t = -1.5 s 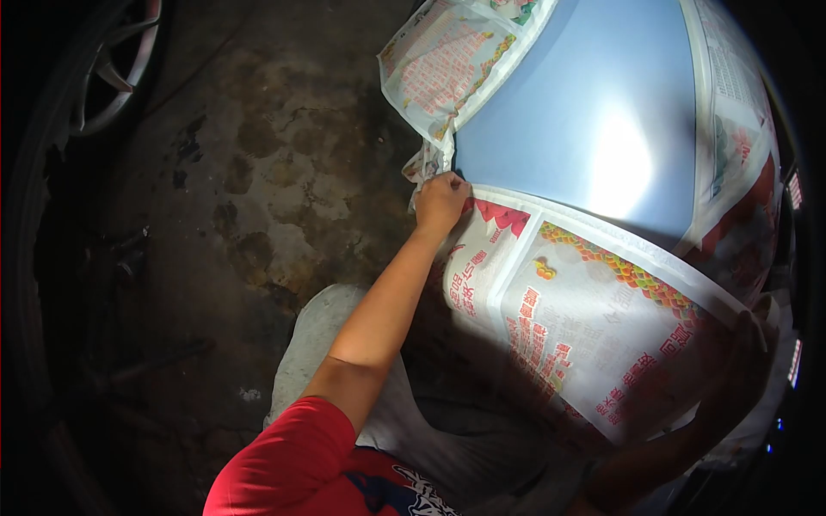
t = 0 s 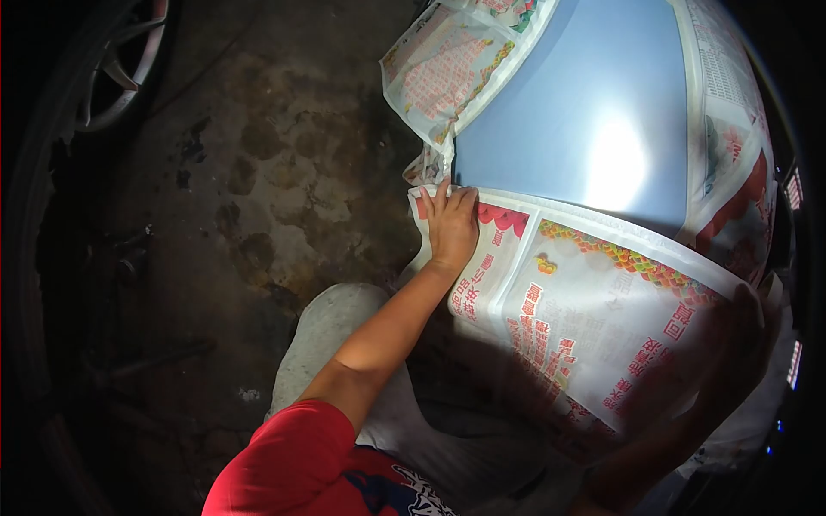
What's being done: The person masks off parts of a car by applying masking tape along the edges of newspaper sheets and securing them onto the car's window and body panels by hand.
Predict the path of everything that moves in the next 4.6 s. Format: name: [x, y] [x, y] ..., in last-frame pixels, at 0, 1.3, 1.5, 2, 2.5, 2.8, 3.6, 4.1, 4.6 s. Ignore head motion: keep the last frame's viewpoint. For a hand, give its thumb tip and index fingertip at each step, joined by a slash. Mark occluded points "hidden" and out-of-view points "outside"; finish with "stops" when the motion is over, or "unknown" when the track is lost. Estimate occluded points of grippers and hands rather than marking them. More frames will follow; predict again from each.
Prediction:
newspaper sheet with taped edge: [574, 310] [563, 309] [573, 305] [577, 303] [576, 304] [565, 306] [574, 306] [576, 307] [592, 314]
roll of masking tape: [770, 294] [755, 323] [760, 303] [759, 316] [757, 328] [755, 335] hidden hidden hidden
left hand: [470, 208]/[475, 191] [486, 202]/[485, 188] [486, 202]/[485, 190] [492, 204]/[492, 194] [508, 210]/[507, 196] [517, 212]/[518, 196] [522, 216]/[526, 200] [554, 232]/[557, 210] [570, 247]/[572, 218]
right hand: [738, 312]/[747, 289] [715, 350]/[728, 343] [732, 316]/[742, 306] [737, 301]/[741, 292] [733, 304]/[738, 300] [713, 353]/[723, 345] [738, 298]/[736, 300] [739, 295]/[736, 296] [726, 335]/[735, 322]

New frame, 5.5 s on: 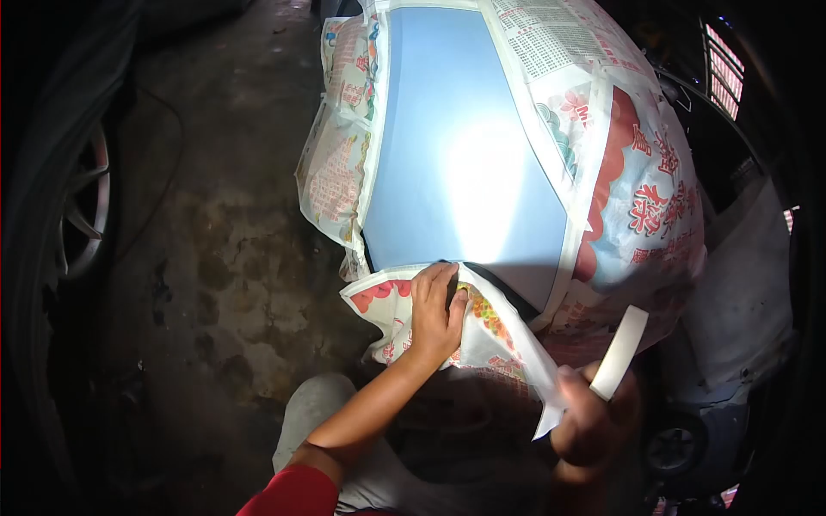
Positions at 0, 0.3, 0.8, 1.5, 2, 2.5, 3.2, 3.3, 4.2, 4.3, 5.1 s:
newspaper sheet with taped edge: [484, 342] [490, 343] [493, 340] [489, 344] [494, 341] [497, 344] [497, 341] [505, 343] [520, 350] [519, 342] [504, 341]
left hand: [461, 293]/[453, 266] [461, 294]/[453, 266] [459, 289]/[455, 265] [467, 288]/[465, 266] [460, 294]/[464, 270] [461, 290]/[464, 268] [446, 292]/[449, 269] [463, 294]/[464, 269] stops
right hand: [572, 383]/[562, 377] [576, 381]/[575, 375] [647, 289]/[635, 303] [639, 320]/[624, 327] [631, 322]/[618, 325] [624, 318]/[614, 316] [623, 319]/[617, 315] [625, 315]/[617, 312] [603, 358]/[599, 356] [615, 337]/[606, 336] [612, 341]/[601, 341]

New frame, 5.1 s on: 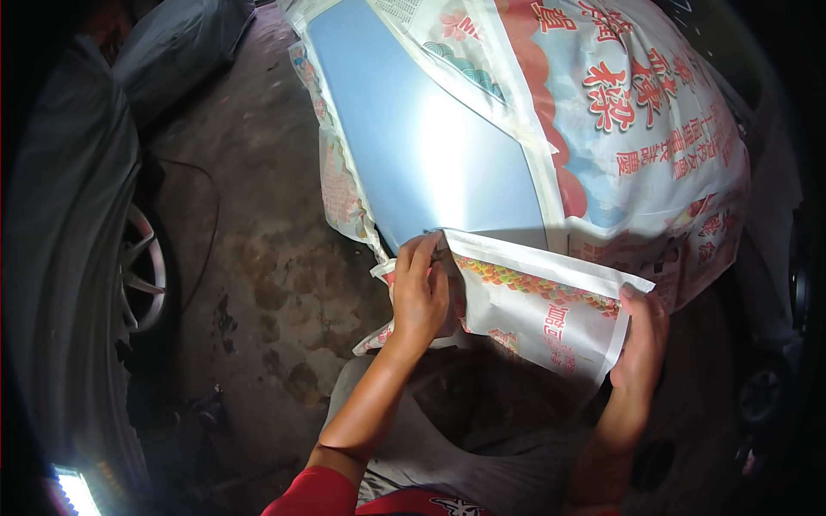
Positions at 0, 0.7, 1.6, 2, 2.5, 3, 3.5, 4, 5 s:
newspaper sheet with taped edge: [488, 307] [485, 302] [488, 299] [495, 301] [498, 301] [489, 333] [502, 302] [502, 300] [510, 305]
left hand: [435, 266]/[436, 234] [436, 269]/[438, 235] [430, 266]/[446, 235] [431, 274]/[451, 235] [429, 270]/[451, 235] [426, 271]/[450, 234] [431, 272]/[448, 235] [442, 274]/[467, 240] [465, 317]/[499, 269]
right hand: [629, 288]/[617, 290] [628, 286]/[618, 286] [617, 298]/[609, 309] [618, 287]/[610, 299] [608, 291]/[604, 290] [554, 367]/[573, 354] [590, 299]/[587, 305] [590, 296]/[582, 300] [579, 287]/[575, 291]

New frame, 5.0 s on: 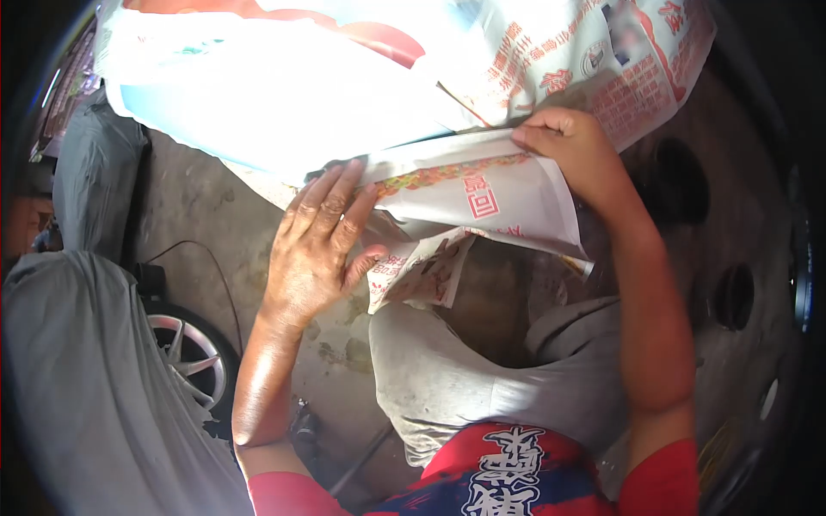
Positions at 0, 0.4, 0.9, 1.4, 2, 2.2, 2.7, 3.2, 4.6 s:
newspaper sheet with taped edge: [432, 206] [439, 209] [441, 212] [443, 212] [457, 216] [473, 218] [392, 237] [360, 251] [415, 218]
roll of masking tape: hidden hidden hidden hidden hidden hidden [380, 335] [396, 297] [405, 297]
left hand: [385, 252]/[377, 182] [392, 260]/[396, 183] [409, 262]/[412, 185] [430, 255]/[428, 177] [483, 248]/[468, 161] [494, 253]/[483, 175] [396, 290]/[406, 264] [365, 276]/[381, 257] [375, 274]/[397, 257]
right hand: [516, 133]/[521, 140] [518, 133]/[521, 135] [517, 130]/[523, 135] [516, 127]/[520, 136] [529, 124]/[530, 132] [588, 93]/[580, 91] [364, 334]/[353, 318] [351, 220]/[374, 228] [452, 153]/[451, 151]

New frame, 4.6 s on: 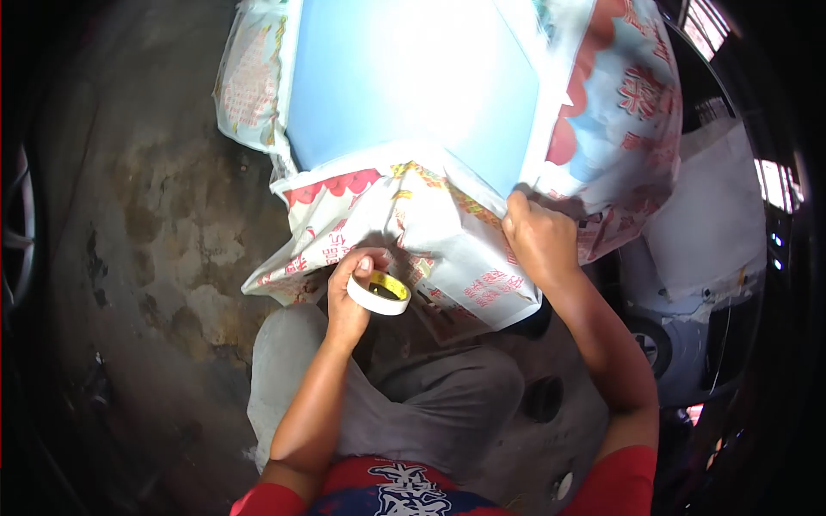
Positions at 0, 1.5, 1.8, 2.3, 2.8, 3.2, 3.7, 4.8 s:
newspaper sheet with taped edge: [419, 232] [541, 259] [540, 252] [528, 257] [514, 247] [494, 242] [478, 241] [536, 229]
roll of masking tape: [378, 293] [535, 305] [523, 281] [514, 281] [509, 266] [481, 257] [521, 263] [547, 258]
left hand: [368, 257]/[382, 253] [526, 257]/[539, 261] [528, 238]/[526, 229] [504, 258]/[534, 232] [503, 248]/[515, 228] [470, 245]/[490, 219] [513, 236]/[511, 231] [531, 258]/[553, 218]
right hand: [511, 216]/[520, 217] [573, 224]/[582, 226] [566, 241]/[579, 228] [555, 253]/[556, 250] [537, 232]/[540, 222] [531, 227]/[536, 223] [531, 220]/[529, 214] [567, 271]/[574, 252]

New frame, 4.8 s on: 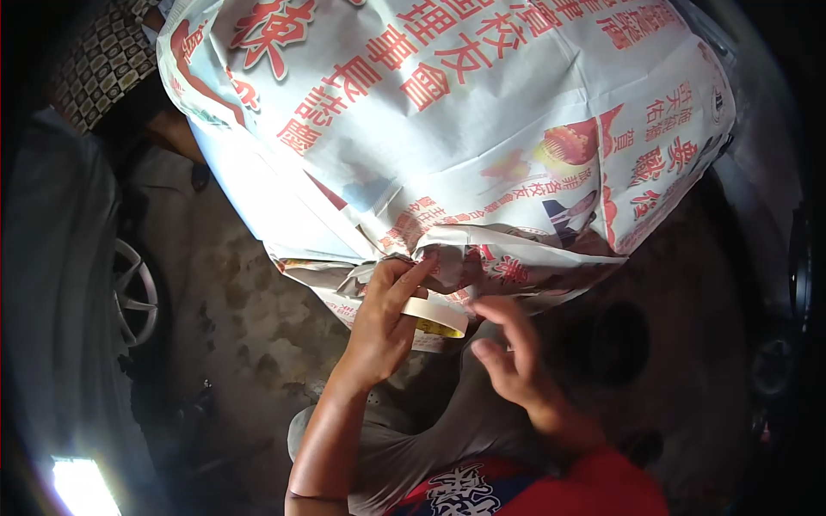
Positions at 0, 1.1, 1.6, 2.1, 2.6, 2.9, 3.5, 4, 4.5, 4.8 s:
newspaper sheet with taped edge: [432, 277] [423, 285] [421, 287] [423, 286] [423, 290] [394, 293] [365, 297] stops
roll of masking tape: [432, 317] [465, 313] [467, 312] [460, 324] [459, 326] [445, 345] [443, 313] [440, 279] [452, 275] [447, 293]
left hand: [405, 320]/[432, 260] [437, 325]/[433, 312] [435, 322]/[430, 310] [439, 321]/[434, 299] [438, 313]/[434, 305] [437, 310]/[434, 292] [409, 313]/[405, 290] [418, 309]/[400, 268] [410, 309]/[397, 267] [414, 315]/[407, 273]
right hand: [483, 332]/[489, 300] [434, 339]/[452, 321] [431, 340]/[452, 314] [459, 336]/[457, 326] [454, 342]/[455, 327] [460, 307]/[458, 300] [411, 266]/[419, 258] [410, 247]/[425, 238] [418, 227]/[439, 223] [426, 249]/[431, 243]

